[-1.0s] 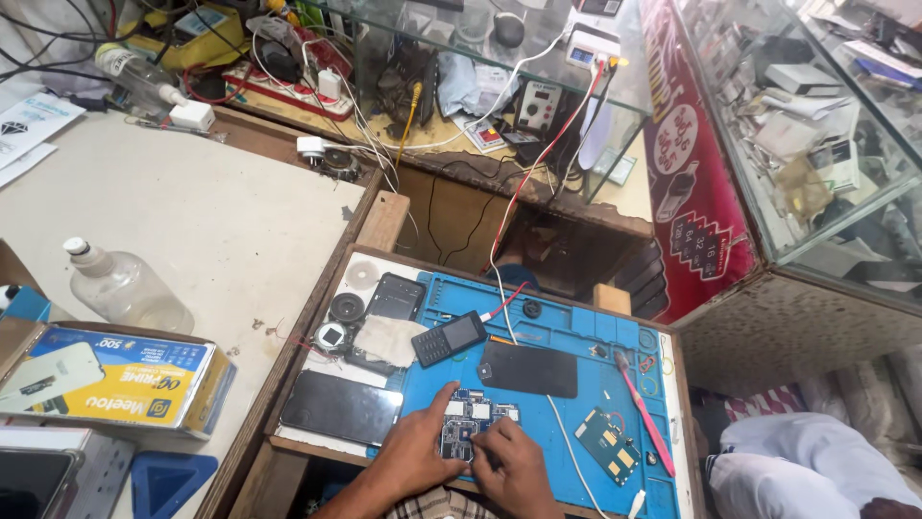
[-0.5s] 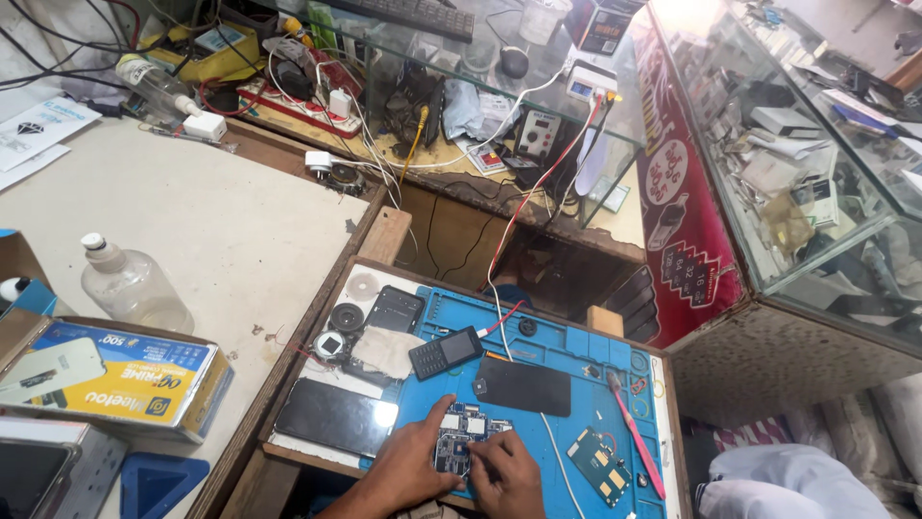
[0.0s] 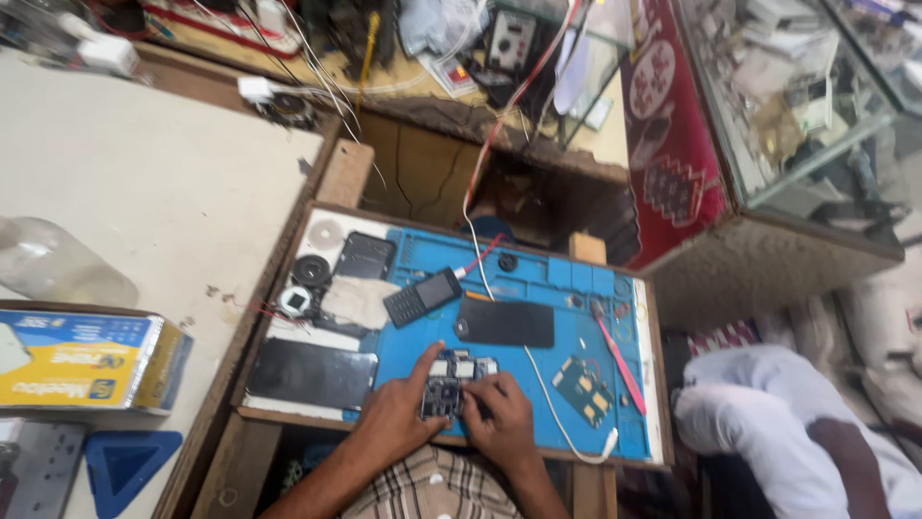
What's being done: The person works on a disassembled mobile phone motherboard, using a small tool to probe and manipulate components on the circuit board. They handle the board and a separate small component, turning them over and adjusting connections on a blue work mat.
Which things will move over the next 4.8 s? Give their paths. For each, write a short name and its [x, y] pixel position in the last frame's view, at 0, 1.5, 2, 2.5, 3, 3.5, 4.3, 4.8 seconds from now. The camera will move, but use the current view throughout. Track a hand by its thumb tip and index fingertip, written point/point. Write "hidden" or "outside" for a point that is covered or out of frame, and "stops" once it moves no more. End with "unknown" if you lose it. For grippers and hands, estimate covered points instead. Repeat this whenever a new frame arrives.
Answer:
left hand: [447, 426]/[434, 337] [457, 432]/[461, 340] [447, 432]/[437, 339] [447, 431]/[444, 342] stops
right hand: [468, 394]/[467, 383] [510, 385]/[511, 378] [498, 382]/[500, 375] stops

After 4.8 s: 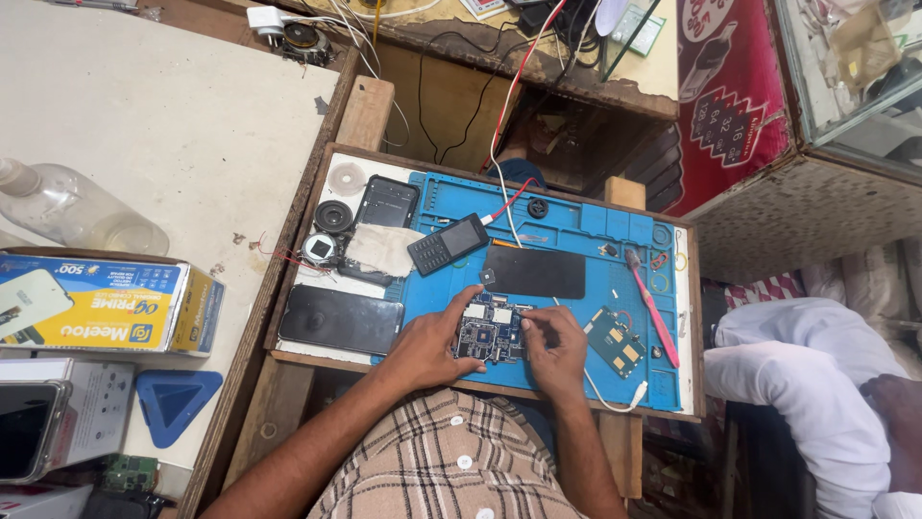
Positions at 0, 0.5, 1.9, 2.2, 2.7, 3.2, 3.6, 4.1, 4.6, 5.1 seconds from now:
dark blue phone motherboard: [491, 329] [492, 328] [490, 328] [491, 327] [501, 332] [502, 324] [508, 321] [524, 324] [516, 325] [522, 319]
left hand: [481, 371]/[477, 283] [480, 370]/[475, 280] [482, 371]/[472, 273] [484, 371]/[473, 274] [498, 369]/[481, 270] [490, 362]/[469, 268] [494, 361]/[480, 268] [509, 361]/[499, 271] [496, 362]/[483, 263] [510, 357]/[493, 261]
right hand: [525, 322]/[525, 313] [524, 321]/[524, 313] [522, 321]/[522, 314] [523, 322]/[522, 314] [534, 326]/[535, 318] [538, 326]/[537, 314] [551, 321]/[553, 311] [568, 318]/[572, 311] [561, 330]/[566, 323] [565, 319]/[569, 311]

